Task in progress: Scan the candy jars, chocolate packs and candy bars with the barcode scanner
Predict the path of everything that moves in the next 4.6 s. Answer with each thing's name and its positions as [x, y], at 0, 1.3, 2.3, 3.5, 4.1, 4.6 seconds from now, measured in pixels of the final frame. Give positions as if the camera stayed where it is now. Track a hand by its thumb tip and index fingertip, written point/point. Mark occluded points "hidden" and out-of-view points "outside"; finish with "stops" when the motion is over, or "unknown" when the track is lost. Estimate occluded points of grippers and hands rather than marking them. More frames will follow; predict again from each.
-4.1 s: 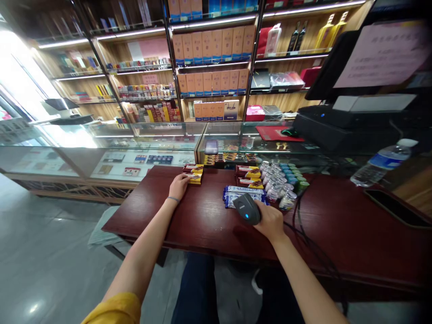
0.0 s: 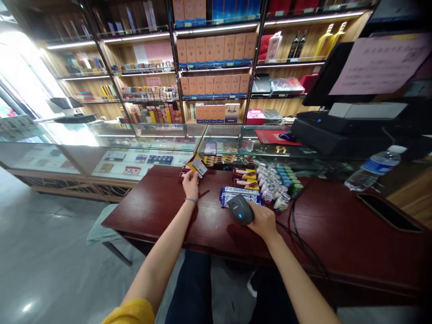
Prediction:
dark gray barcode scanner: [241, 210] [248, 206] [281, 205] [273, 201] [239, 201] [235, 207]
maroon and yellow chocolate pack: [198, 166] [191, 177] stops
maroon and yellow chocolate pack: hidden [246, 178] [246, 178] [229, 165] [204, 172] [205, 171]
left hand: [197, 172]/[195, 171] [187, 179]/[192, 176] [237, 177]/[242, 172] [226, 166]/[227, 165] [207, 177]/[204, 175] [208, 178]/[205, 175]
right hand: [246, 212]/[246, 203] [251, 208]/[253, 199] [286, 210]/[287, 199] [277, 207]/[280, 196] [243, 205]/[244, 195] [240, 210]/[240, 203]

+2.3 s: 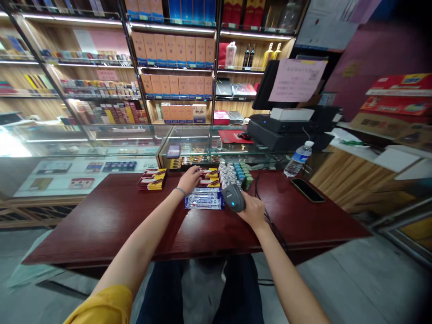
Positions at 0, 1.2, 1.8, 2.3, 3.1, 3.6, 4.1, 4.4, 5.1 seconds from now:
dark gray barcode scanner: [234, 198] [228, 196] [199, 201] [196, 208] [201, 205] [205, 202] [205, 203] [205, 203] [226, 197]
maroon and yellow chocolate pack: [210, 176] [191, 166] [166, 176] [167, 176] [144, 165] [156, 171] stops
left hand: [199, 178]/[204, 172] [187, 168]/[188, 167] [168, 181]/[166, 179] [169, 182]/[167, 179] [140, 169]/[140, 168] [152, 172]/[155, 171] [156, 177]/[160, 174] [158, 175]/[160, 173] [190, 178]/[195, 174]
right hand: [238, 202]/[239, 192] [231, 200]/[233, 190] [203, 204]/[204, 194] [201, 209]/[200, 202] [207, 207]/[206, 198] [209, 205]/[209, 196] [209, 205]/[209, 196] [209, 205]/[209, 196] [230, 201]/[230, 191]

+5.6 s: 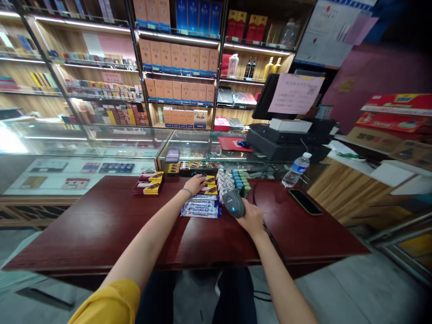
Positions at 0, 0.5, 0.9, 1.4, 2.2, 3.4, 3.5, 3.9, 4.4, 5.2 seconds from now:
dark gray barcode scanner: [234, 203] [234, 204] [228, 203] [200, 205] [189, 216] [199, 210] [199, 209] [198, 209] [215, 205] [229, 209]
maroon and yellow chocolate pack: [209, 184] [208, 184] [190, 170] [158, 177] [154, 180] [149, 183] stops
left hand: [205, 183]/[208, 179] [200, 185]/[203, 183] [187, 173]/[189, 174] [159, 184]/[158, 185] [159, 186]/[157, 186] [142, 190]/[148, 186] [143, 191]/[149, 186] [143, 190]/[149, 185] [175, 190]/[179, 186] [205, 194]/[208, 192]
right hand: [237, 208]/[239, 199] [237, 208]/[239, 200] [230, 208]/[233, 199] [202, 208]/[205, 200] [193, 218]/[193, 210] [201, 212]/[204, 203] [201, 212]/[204, 203] [200, 211]/[204, 203] [217, 210]/[220, 200] [232, 212]/[234, 205]

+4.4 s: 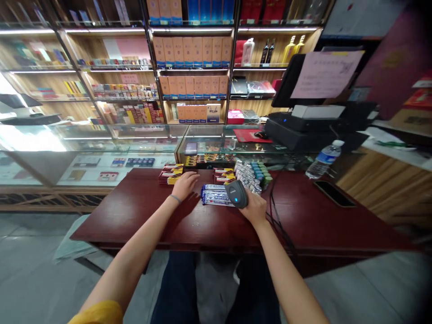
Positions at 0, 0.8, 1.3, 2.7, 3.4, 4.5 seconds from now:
dark gray barcode scanner: [237, 193] [251, 198] [250, 197] [211, 197] [211, 200] [217, 195]
maroon and yellow chocolate pack: [224, 170] [224, 170] [226, 173] [179, 172] [179, 172] [175, 167]
left hand: [197, 180]/[200, 176] [224, 184]/[227, 183] [224, 181]/[224, 181] [182, 177]/[178, 176] [181, 177]/[177, 177] [167, 168]/[168, 169]
right hand: [239, 198]/[242, 189] [254, 200]/[256, 194] [254, 201]/[255, 194] [214, 201]/[215, 191] [215, 202]/[214, 194] [221, 197]/[221, 190]

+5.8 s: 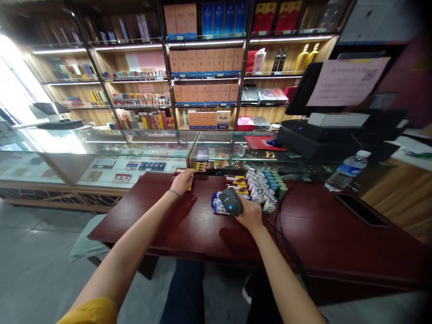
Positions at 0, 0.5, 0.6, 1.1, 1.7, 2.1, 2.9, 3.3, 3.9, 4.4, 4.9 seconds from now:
dark gray barcode scanner: [231, 202] [260, 205] [265, 206] [267, 209] [266, 209] [255, 204] [226, 210] [225, 213] [230, 210] [234, 207] [236, 206]
maroon and yellow chocolate pack: hidden [237, 183] [237, 183] [237, 183] [238, 183] [214, 170] [190, 178] [191, 179] [191, 176] [185, 177] [185, 179]
left hand: [192, 177]/[197, 171] [218, 182]/[223, 177] [223, 183]/[228, 178] [235, 186]/[236, 177] [231, 182]/[232, 182] [213, 174]/[213, 172] [193, 182]/[190, 182] [194, 182]/[190, 183] [191, 181]/[189, 182] [179, 179]/[180, 176] [181, 186]/[186, 182]
right hand: [237, 207]/[236, 197] [264, 212]/[265, 201] [268, 213]/[270, 202] [272, 214]/[272, 204] [271, 213]/[271, 205] [258, 209]/[260, 200] [232, 213]/[231, 203] [230, 216]/[229, 208] [234, 213]/[233, 203] [239, 210]/[238, 200] [239, 209]/[241, 200]

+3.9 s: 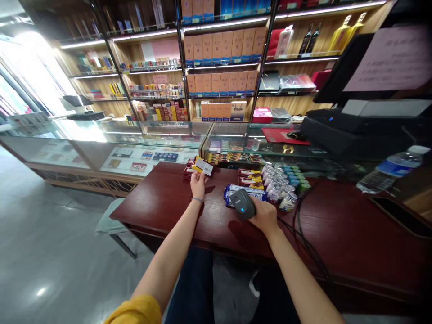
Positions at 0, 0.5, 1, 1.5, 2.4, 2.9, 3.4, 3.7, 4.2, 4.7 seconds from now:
dark gray barcode scanner: [243, 203] [248, 201] [250, 200] [254, 200] [286, 206] [287, 208] [286, 207] [284, 208] [281, 205] [241, 194]
maroon and yellow chocolate pack: hidden hidden hidden [251, 179] [251, 179] [251, 179] [252, 178] [246, 169] [210, 160] [205, 169]
left hand: [203, 172]/[201, 173] [192, 170]/[192, 166] [193, 177]/[198, 173] [195, 179]/[200, 172] [247, 183]/[253, 181] [247, 186]/[250, 185] [246, 182]/[249, 180] [244, 172]/[247, 170] [213, 166]/[209, 165] [208, 174]/[204, 175]
right hand: [248, 207]/[247, 197] [253, 204]/[253, 194] [253, 203]/[256, 194] [255, 202]/[259, 193] [289, 210]/[294, 201] [290, 209]/[294, 202] [290, 210]/[293, 202] [288, 211]/[291, 202] [283, 208]/[288, 199] [244, 198]/[248, 188]

